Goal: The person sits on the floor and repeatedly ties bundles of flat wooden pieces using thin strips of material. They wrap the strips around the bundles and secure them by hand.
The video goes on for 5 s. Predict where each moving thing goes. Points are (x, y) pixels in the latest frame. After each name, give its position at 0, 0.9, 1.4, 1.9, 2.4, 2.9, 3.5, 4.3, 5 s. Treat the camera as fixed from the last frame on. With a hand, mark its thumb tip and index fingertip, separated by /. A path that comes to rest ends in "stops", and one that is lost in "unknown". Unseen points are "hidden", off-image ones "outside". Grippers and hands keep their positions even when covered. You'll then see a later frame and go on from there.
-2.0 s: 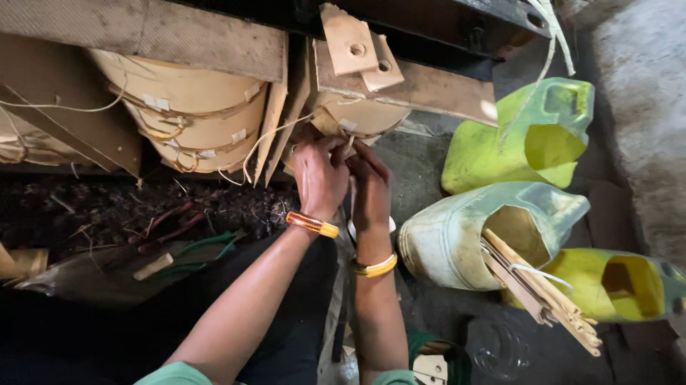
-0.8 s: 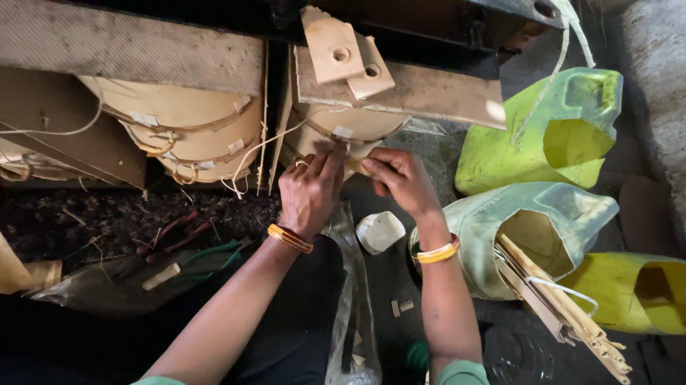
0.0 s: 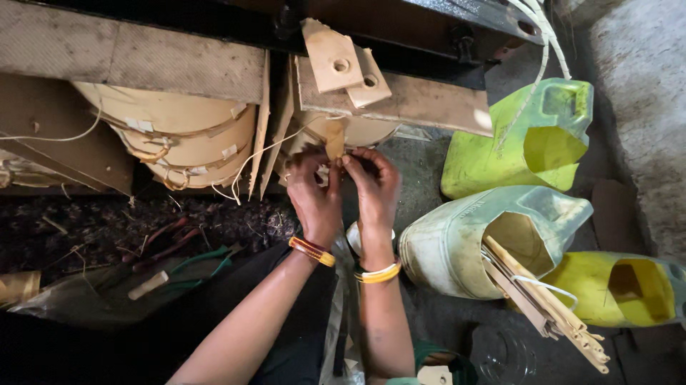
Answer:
brown crepe paper strip: (336, 140) (350, 156) (358, 165) (358, 166) (361, 162) (352, 159) (331, 151) (335, 158) (355, 165)
left hand: (336, 162)/(325, 156) (348, 152)/(340, 152) (350, 158)/(344, 151) (347, 159)/(340, 150) (345, 164)/(340, 147) (343, 171)/(337, 159) (336, 168)/(323, 156) (346, 196)/(341, 163) (352, 162)/(350, 157)
right hand: (348, 159)/(353, 153) (358, 169)/(356, 146) (355, 170)/(361, 155) (353, 176)/(355, 164) (367, 162)/(364, 170) (357, 153)/(353, 155) (351, 163)/(352, 156) (356, 165)/(355, 158) (353, 177)/(359, 160)

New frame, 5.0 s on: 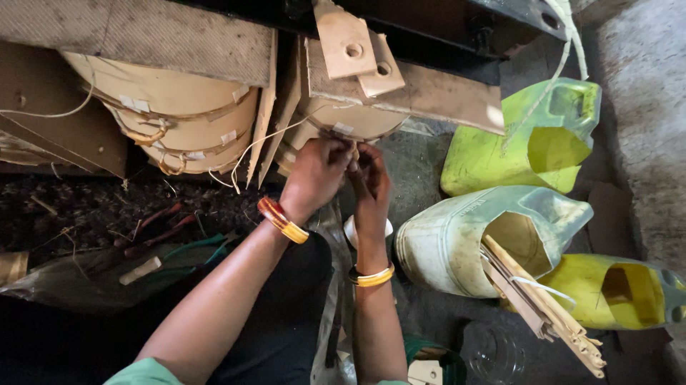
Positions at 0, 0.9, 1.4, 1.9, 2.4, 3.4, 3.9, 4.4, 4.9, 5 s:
brown crepe paper strip: (354, 155) (336, 162) (340, 154) (353, 152) (348, 159) (346, 168) (345, 162) (341, 155) (341, 153) (340, 149)
left hand: (351, 152)/(349, 146) (337, 169)/(336, 156) (332, 178)/(315, 157) (338, 173)/(339, 151) (332, 161)/(338, 148) (341, 167)/(341, 161) (320, 155)/(330, 152) (338, 170)/(344, 150) (338, 159)/(344, 154) (339, 158)/(344, 153)
right hand: (351, 167)/(358, 150) (351, 171)/(351, 169) (353, 155)/(354, 152) (354, 159)/(354, 148) (342, 173)/(343, 170) (364, 241)/(371, 225) (340, 196)/(354, 186) (330, 168)/(330, 167) (345, 143)/(342, 138) (344, 140)/(345, 133)

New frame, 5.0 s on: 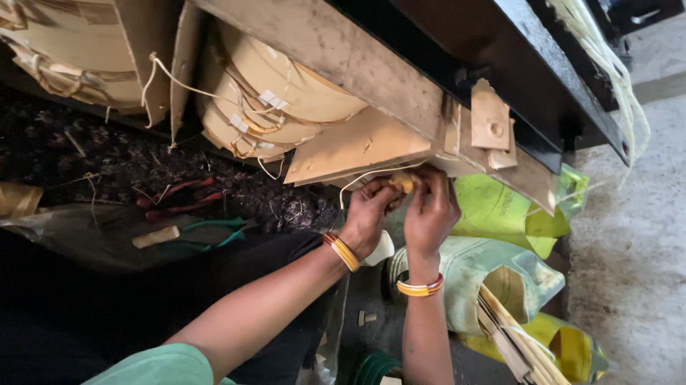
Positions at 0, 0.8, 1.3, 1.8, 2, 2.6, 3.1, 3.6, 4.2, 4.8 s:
brown crepe paper strip: (403, 183) (392, 181) (403, 189) (402, 185) (404, 186) (398, 182) (395, 187) (371, 204) stops
left hand: (396, 189)/(399, 185) (397, 195)/(396, 181) (401, 191)/(399, 193) (392, 190)/(386, 194) (393, 190)/(392, 192) (395, 187)/(400, 187) (384, 187)/(381, 183) (321, 237)/(324, 216) (264, 178)/(268, 98) (132, 101)/(128, 87)
right hand: (422, 181)/(427, 175) (412, 193)/(406, 183) (437, 216)/(449, 196) (399, 228)/(424, 207) (390, 231)/(417, 211) (416, 203)/(414, 186) (438, 203)/(433, 190) (520, 164)/(550, 158) (317, 164)/(326, 153) (155, 130)/(182, 108)

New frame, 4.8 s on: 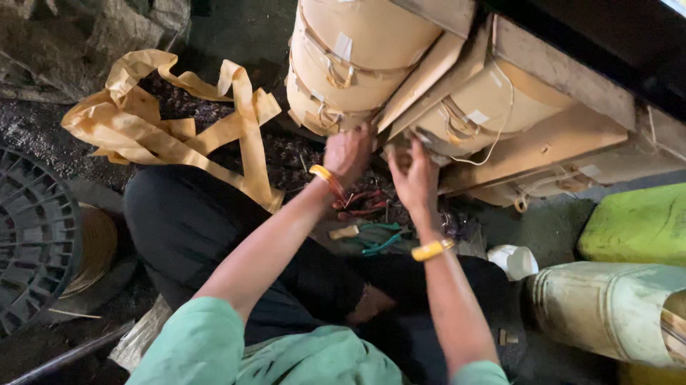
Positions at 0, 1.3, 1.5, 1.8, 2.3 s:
left hand: (364, 138)/(363, 130) (356, 172)/(350, 169) (361, 177)/(355, 166) (362, 181)/(347, 182) (378, 197)/(399, 189)
right hand: (391, 153)/(404, 139) (462, 206)/(470, 203) (455, 203)/(458, 204) (462, 206)/(461, 210) outside

